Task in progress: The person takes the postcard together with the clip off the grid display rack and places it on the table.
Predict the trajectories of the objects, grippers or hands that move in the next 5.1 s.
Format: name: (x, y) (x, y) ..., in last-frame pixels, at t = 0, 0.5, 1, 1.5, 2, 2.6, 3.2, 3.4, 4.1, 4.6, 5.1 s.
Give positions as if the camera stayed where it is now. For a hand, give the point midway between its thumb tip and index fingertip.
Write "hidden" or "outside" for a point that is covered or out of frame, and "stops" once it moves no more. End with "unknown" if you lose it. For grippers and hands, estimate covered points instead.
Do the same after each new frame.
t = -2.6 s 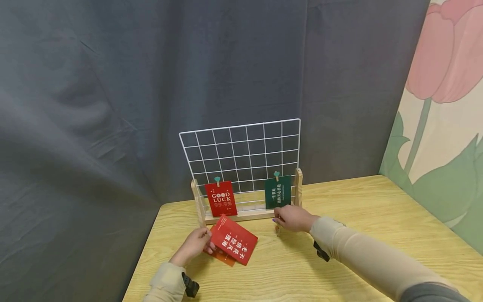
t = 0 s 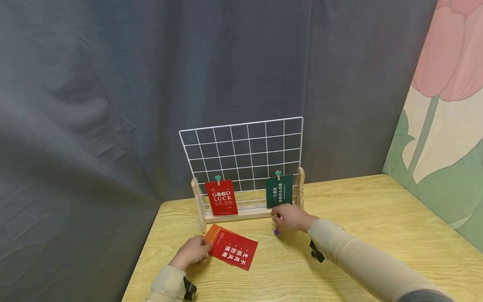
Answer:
left hand: (215, 248) (216, 239) (217, 227) (216, 222) (218, 216) (218, 214) (219, 211) (218, 211) (219, 206) (220, 206) (217, 205)
right hand: (278, 219) (273, 214) (266, 209) (259, 205) (251, 198) (242, 190) (237, 186) (235, 185) (231, 182) (227, 182) (223, 178)

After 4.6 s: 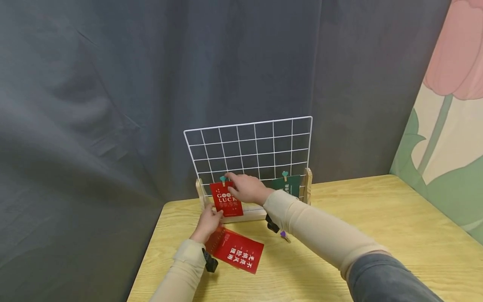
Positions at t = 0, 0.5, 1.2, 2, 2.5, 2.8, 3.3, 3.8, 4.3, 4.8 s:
red GOOD LUCK postcard: (226, 200) (226, 201) (225, 200) (225, 200) (226, 200) (225, 202) (224, 205) (224, 208) (225, 212) (226, 218)
left hand: (225, 207) (222, 206) (221, 206) (221, 206) (221, 207) (220, 209) (218, 212) (219, 215) (219, 218) (219, 223)
right hand: (232, 183) (229, 179) (229, 182) (229, 183) (235, 181) (238, 182) (247, 186) (257, 190) (265, 197) (270, 202)

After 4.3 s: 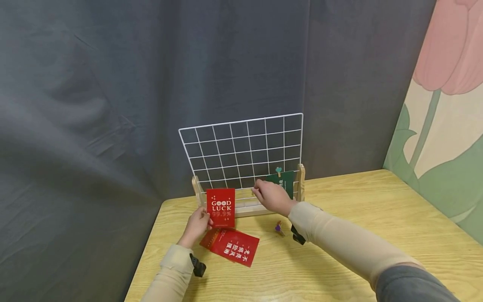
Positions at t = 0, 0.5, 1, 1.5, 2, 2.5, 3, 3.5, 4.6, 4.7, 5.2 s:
red GOOD LUCK postcard: (221, 208) (223, 216) (225, 223) (227, 226) (228, 231) stops
left hand: (215, 215) (215, 219) (217, 226) (218, 230) (218, 238) (217, 241) (217, 244) (217, 242) (221, 227) (223, 225) (239, 212)
right hand: (259, 193) (264, 198) (269, 203) (273, 208) (276, 213) (279, 217) (282, 221) (284, 223) (288, 215) (288, 212) (289, 191)

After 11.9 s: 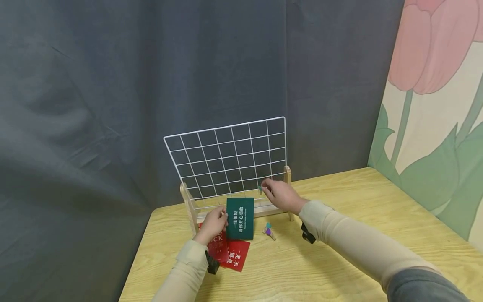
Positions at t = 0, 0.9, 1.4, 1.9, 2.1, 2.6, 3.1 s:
red postcard with Chinese text: (234, 254) (234, 254) (244, 257) stops
dark green postcard: (240, 218) (231, 233) (229, 239) (228, 244) (227, 246) (228, 249) (228, 251)
wooden clip with green clover: (261, 190) (264, 200) (267, 206) (267, 210) (267, 213) (268, 216) (269, 221)
left hand: (233, 215) (223, 228) (221, 234) (220, 239) (219, 242) (219, 245) (218, 246)
right hand: (267, 189) (271, 198) (274, 204) (274, 209) (274, 211) (275, 216) (276, 220)

